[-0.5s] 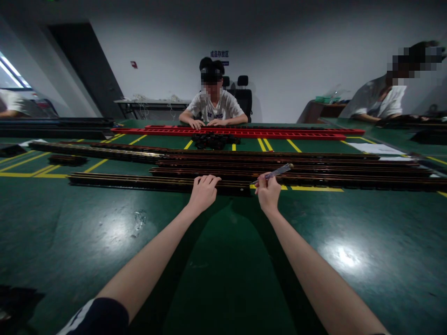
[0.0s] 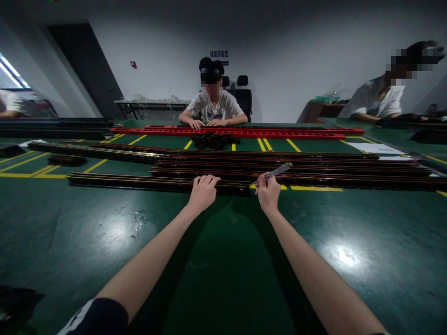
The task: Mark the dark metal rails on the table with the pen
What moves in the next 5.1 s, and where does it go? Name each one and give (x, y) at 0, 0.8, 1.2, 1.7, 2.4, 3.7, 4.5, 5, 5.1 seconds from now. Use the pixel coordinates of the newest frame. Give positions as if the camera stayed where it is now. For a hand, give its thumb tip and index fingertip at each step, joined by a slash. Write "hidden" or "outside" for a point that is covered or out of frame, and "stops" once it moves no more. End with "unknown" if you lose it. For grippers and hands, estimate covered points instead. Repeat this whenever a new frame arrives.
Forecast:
purple-grey marker pen: (275, 172) (275, 180) (253, 190) (238, 193) (246, 189) (252, 195) stops
long dark metal rail with brass strips: (161, 183) (160, 184) (160, 183) (159, 184) (175, 184) (211, 188) (225, 190) (239, 190) (239, 190)
right hand: (260, 172)/(259, 179) (262, 174)/(260, 177) (246, 182)/(243, 184) (233, 192)/(233, 189) (234, 191)/(245, 184) (254, 191)/(249, 191) (253, 193)/(247, 192) (257, 190)/(253, 190) (253, 193)/(251, 191)

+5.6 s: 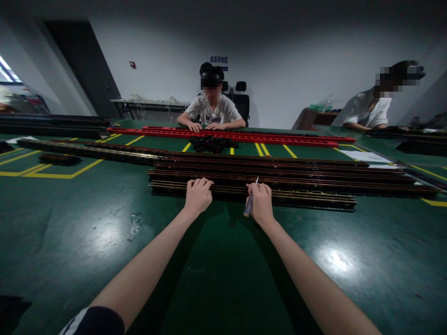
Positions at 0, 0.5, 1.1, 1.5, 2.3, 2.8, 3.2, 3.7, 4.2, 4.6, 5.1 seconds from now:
purple-grey marker pen: (251, 199) (252, 199) (251, 199) (251, 199) (254, 197) (257, 195) (258, 196) (247, 170) (226, 173) (224, 176) (223, 175)
long dark metal rail with brass strips: (249, 195) (261, 197) (273, 198) (284, 199) (291, 198) (292, 199) (293, 202) (295, 201) (292, 202) stops
left hand: (208, 190)/(214, 185) (208, 190)/(215, 185) (208, 189)/(214, 185) (208, 190)/(213, 185) (203, 183)/(208, 182) (197, 183)/(200, 186) (197, 184)/(202, 185) (194, 185)/(201, 185) stops
right hand: (252, 196)/(248, 196) (253, 197)/(249, 196) (250, 198)/(248, 196) (253, 194)/(249, 196) (255, 197)/(253, 194) (256, 197)/(254, 194) (258, 200)/(256, 194) (235, 164)/(233, 165) (213, 172)/(217, 178) (211, 178)/(214, 180) (211, 175)/(212, 182)

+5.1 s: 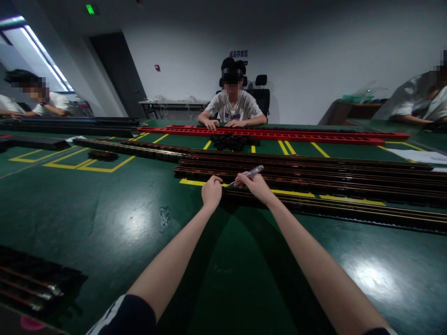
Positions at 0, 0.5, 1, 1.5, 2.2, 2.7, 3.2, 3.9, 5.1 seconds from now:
purple-grey marker pen: (247, 175) (249, 174) (250, 173) (254, 174) (260, 175) (262, 175) (262, 175) (273, 177) (268, 178)
long dark metal rail with brass strips: (326, 207) (326, 208) (325, 208) (326, 208) (326, 208) (326, 208) (327, 209) (338, 210) (332, 208)
left hand: (215, 182)/(223, 182) (215, 181)/(223, 182) (216, 181)/(224, 182) (216, 181)/(223, 182) (216, 181)/(224, 182) (217, 181)/(224, 182) (217, 179)/(224, 182) (239, 188)/(239, 190) (233, 185)/(231, 189)
right hand: (235, 174)/(235, 181) (237, 172)/(238, 180) (237, 172)/(238, 180) (242, 171)/(244, 180) (248, 172)/(249, 181) (250, 171)/(252, 180) (250, 171)/(252, 180) (260, 174)/(261, 182) (256, 176)/(257, 182)

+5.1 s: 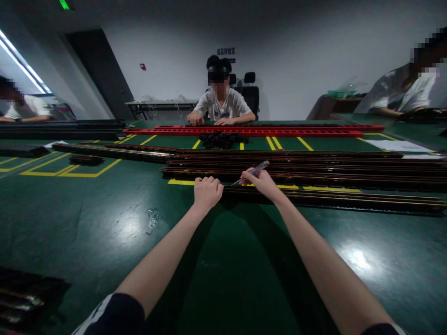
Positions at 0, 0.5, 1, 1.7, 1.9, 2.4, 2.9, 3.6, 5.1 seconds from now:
purple-grey marker pen: (252, 173) (255, 173) (259, 172) (261, 171) (265, 170) (264, 169) (256, 172) (254, 173) (267, 170)
long dark metal rail with brass strips: (312, 198) (315, 199) (314, 199) (314, 199) (314, 199) (314, 199) (306, 198) (301, 198) (302, 198)
right hand: (240, 172)/(242, 178) (243, 170)/(244, 178) (247, 169)/(250, 177) (249, 170)/(252, 177) (252, 170)/(254, 176) (251, 168)/(253, 176) (244, 172)/(246, 178) (241, 172)/(243, 179) (254, 168)/(256, 177)

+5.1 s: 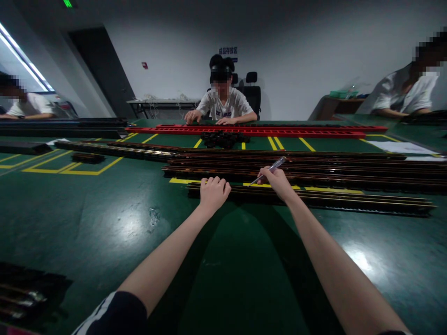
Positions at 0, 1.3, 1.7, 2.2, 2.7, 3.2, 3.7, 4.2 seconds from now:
purple-grey marker pen: (270, 170) (256, 173) (262, 171) (269, 170) stops
long dark metal rail with brass strips: (305, 198) (289, 197) (289, 196) (287, 197) (286, 196) (286, 197) (288, 196) (290, 197)
right hand: (257, 168)/(259, 176) (244, 170)/(245, 178) (249, 169)/(251, 177) (256, 166)/(260, 176) stops

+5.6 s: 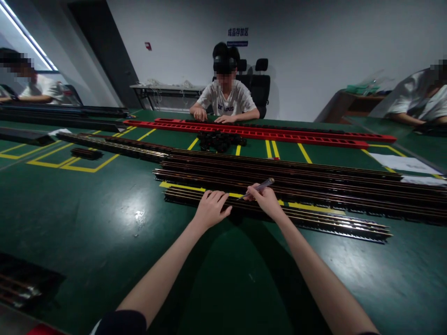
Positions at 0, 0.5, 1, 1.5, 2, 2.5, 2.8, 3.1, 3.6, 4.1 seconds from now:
long dark metal rail with brass strips: (265, 211) (265, 211) (265, 212) (261, 209) (258, 209) (255, 208) stops
right hand: (246, 186)/(246, 194) (251, 184)/(250, 194) (255, 183)/(254, 193) (250, 184)/(250, 192) (251, 185)/(250, 192) (246, 185)/(246, 192) (245, 185)/(245, 192) (247, 184)/(248, 192) (250, 182)/(250, 191) (254, 183)/(254, 190)

